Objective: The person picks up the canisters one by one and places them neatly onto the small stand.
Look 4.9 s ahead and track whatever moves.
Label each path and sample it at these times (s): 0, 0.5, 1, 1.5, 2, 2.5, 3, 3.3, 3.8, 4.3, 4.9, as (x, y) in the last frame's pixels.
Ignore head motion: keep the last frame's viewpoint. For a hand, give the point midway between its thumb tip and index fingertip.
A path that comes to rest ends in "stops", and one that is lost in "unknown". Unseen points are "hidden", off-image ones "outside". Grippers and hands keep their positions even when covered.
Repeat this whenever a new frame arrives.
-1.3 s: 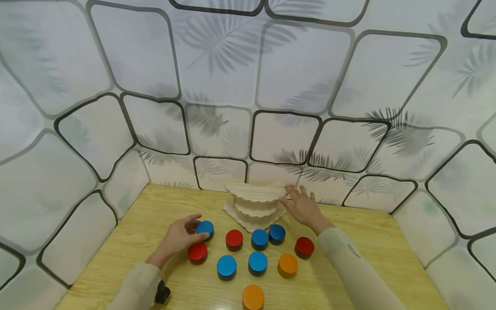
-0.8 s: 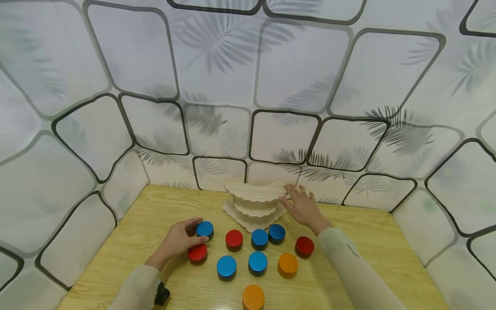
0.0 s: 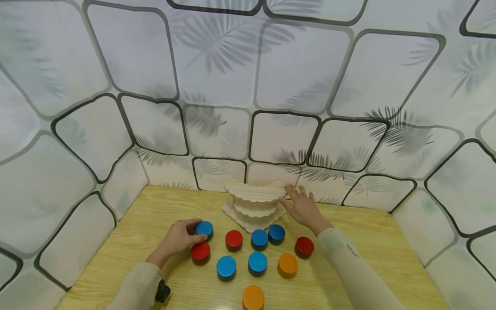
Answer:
blue round canister: (205, 231) (205, 230) (206, 224) (215, 212) (224, 203) (233, 196) (238, 193) (244, 190) (252, 187) (259, 185) (269, 182)
left hand: (205, 229) (205, 229) (207, 221) (216, 210) (225, 201) (234, 194) (238, 191) (244, 188) (252, 185) (259, 182) (270, 179)

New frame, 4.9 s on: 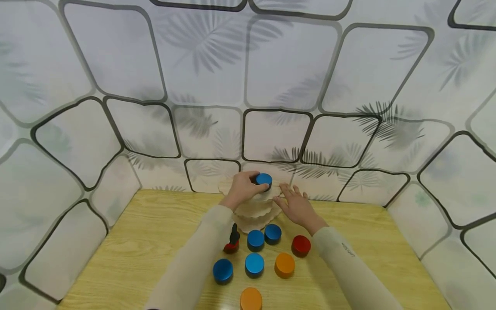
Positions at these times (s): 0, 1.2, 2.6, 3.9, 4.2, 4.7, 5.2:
left hand: (264, 179) (272, 178) (256, 180) (196, 225) (189, 236) (191, 248) (192, 249)

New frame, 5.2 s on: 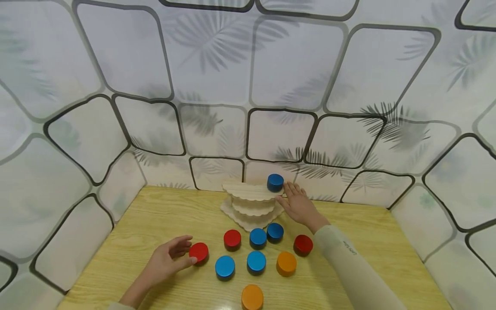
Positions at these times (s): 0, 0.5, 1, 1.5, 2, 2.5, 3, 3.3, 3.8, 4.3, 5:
red round canister: (198, 253) (198, 253) (199, 253) (198, 253) (198, 251) (198, 244) (208, 228) (211, 219) (221, 206) (230, 195) (247, 187)
left hand: (195, 246) (196, 248) (198, 250) (199, 252) (199, 250) (199, 241) (208, 226) (213, 218) (223, 205) (231, 194) (248, 187)

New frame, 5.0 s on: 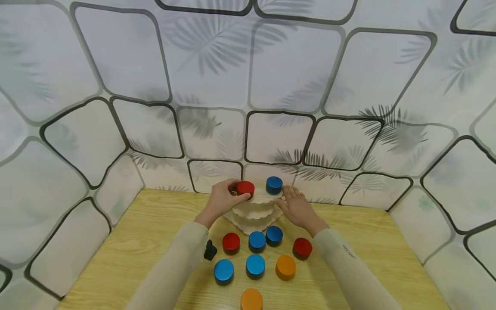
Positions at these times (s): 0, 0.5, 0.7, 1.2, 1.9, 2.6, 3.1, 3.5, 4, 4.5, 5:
red round canister: (246, 189) (251, 189) (254, 188) (255, 188) stops
left hand: (247, 189) (252, 187) (254, 187) (256, 186) (258, 186) (258, 185) (256, 184) (247, 192) (234, 210) (232, 229) (233, 236)

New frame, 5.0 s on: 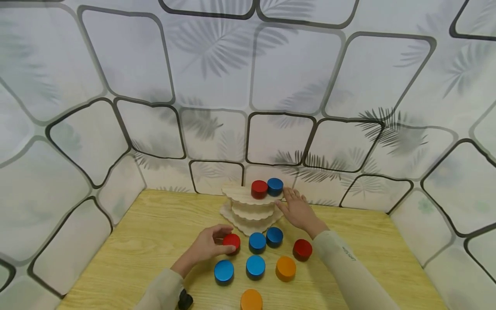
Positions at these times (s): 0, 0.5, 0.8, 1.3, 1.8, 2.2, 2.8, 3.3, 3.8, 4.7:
red round canister: (232, 244) (232, 244) (232, 244) (232, 244) (230, 241) (228, 230) (230, 211) (231, 203) (234, 199) (239, 193)
left hand: (234, 237) (234, 240) (234, 240) (233, 241) (232, 238) (231, 228) (232, 208) (233, 201) (235, 196) (241, 191)

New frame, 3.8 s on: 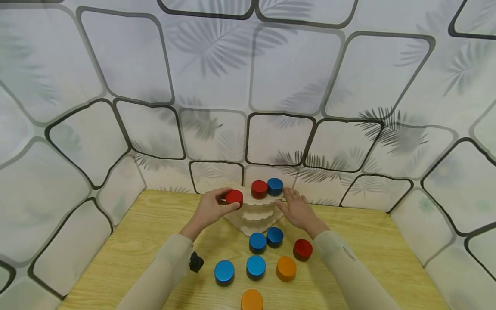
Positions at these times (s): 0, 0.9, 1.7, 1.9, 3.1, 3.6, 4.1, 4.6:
red round canister: (234, 199) (239, 193) (240, 191) stops
left hand: (235, 196) (241, 191) (242, 188) (243, 188) (244, 187) (243, 187) (244, 186) (236, 187)

